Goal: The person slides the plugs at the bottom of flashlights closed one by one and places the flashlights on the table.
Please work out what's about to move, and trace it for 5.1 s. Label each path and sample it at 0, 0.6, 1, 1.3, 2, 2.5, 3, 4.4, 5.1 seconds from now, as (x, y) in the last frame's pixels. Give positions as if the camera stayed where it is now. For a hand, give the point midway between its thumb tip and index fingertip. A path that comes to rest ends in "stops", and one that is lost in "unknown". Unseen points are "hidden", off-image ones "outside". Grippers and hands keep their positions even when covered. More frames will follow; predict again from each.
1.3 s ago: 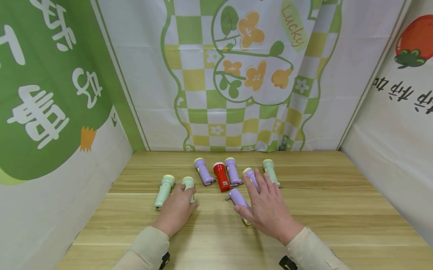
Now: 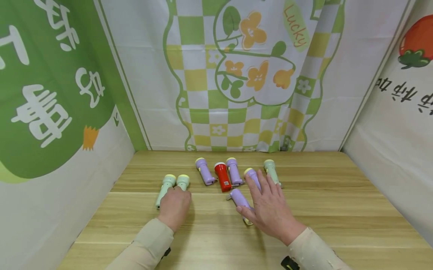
left hand: (178, 199) (177, 199) (177, 199) (178, 200) (195, 182) (200, 175) (201, 174) (204, 178) (203, 180)

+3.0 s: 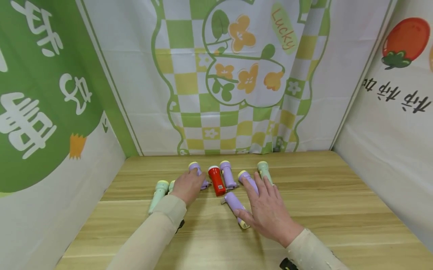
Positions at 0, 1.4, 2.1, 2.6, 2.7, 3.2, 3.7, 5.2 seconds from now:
purple flashlight with yellow rim: (199, 175) (198, 175) (198, 176) (196, 178) (195, 178) (194, 179) (194, 181) (210, 188)
left hand: (195, 178) (198, 182) (197, 184) (195, 184) (195, 184) (193, 180) (192, 180) (208, 183)

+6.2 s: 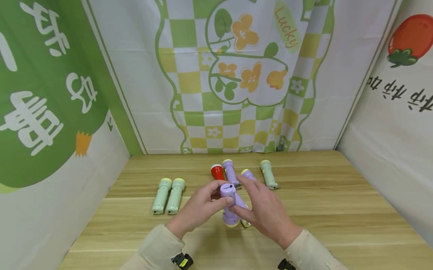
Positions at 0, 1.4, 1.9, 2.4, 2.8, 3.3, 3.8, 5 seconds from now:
right hand: (226, 190) (226, 194) (227, 195) (225, 196) stops

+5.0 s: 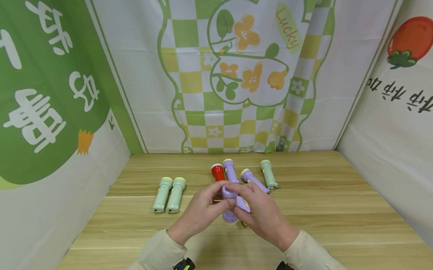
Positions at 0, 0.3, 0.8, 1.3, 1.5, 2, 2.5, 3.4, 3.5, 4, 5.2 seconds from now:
purple flashlight with yellow rim: (230, 202) (230, 201) (232, 200) (231, 198) (229, 198) (229, 199) (225, 198) (209, 192) (207, 192) (206, 193) (197, 192)
left hand: (229, 192) (229, 193) (230, 193) (231, 194) (229, 192) (228, 190) (224, 190) (209, 196) (207, 197) (207, 200) (192, 202)
right hand: (223, 195) (226, 192) (227, 191) (226, 192) (226, 192) (226, 193) (227, 193) (232, 188) (231, 189) stops

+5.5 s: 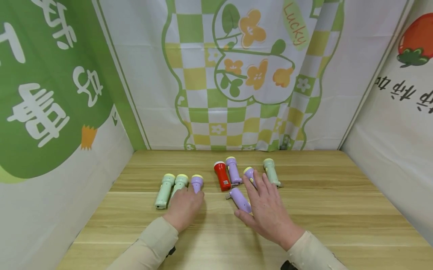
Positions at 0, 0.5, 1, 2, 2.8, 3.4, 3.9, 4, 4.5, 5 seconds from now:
left hand: (190, 197) (187, 198) (186, 198) (209, 195) (234, 193) (241, 197) (245, 201) (245, 201) (241, 206) (240, 207)
right hand: (234, 191) (237, 190) (236, 191) (239, 192) (246, 192) stops

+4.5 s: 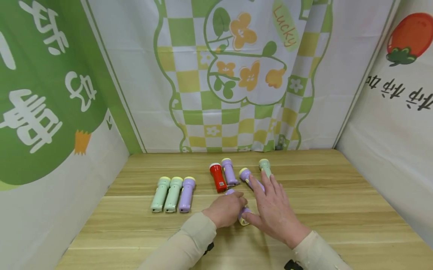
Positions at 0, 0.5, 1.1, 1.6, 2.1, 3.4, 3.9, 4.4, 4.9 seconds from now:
left hand: (237, 207) (236, 208) (234, 203) (234, 198) (232, 196) (226, 191) (232, 187) (235, 191) (234, 191)

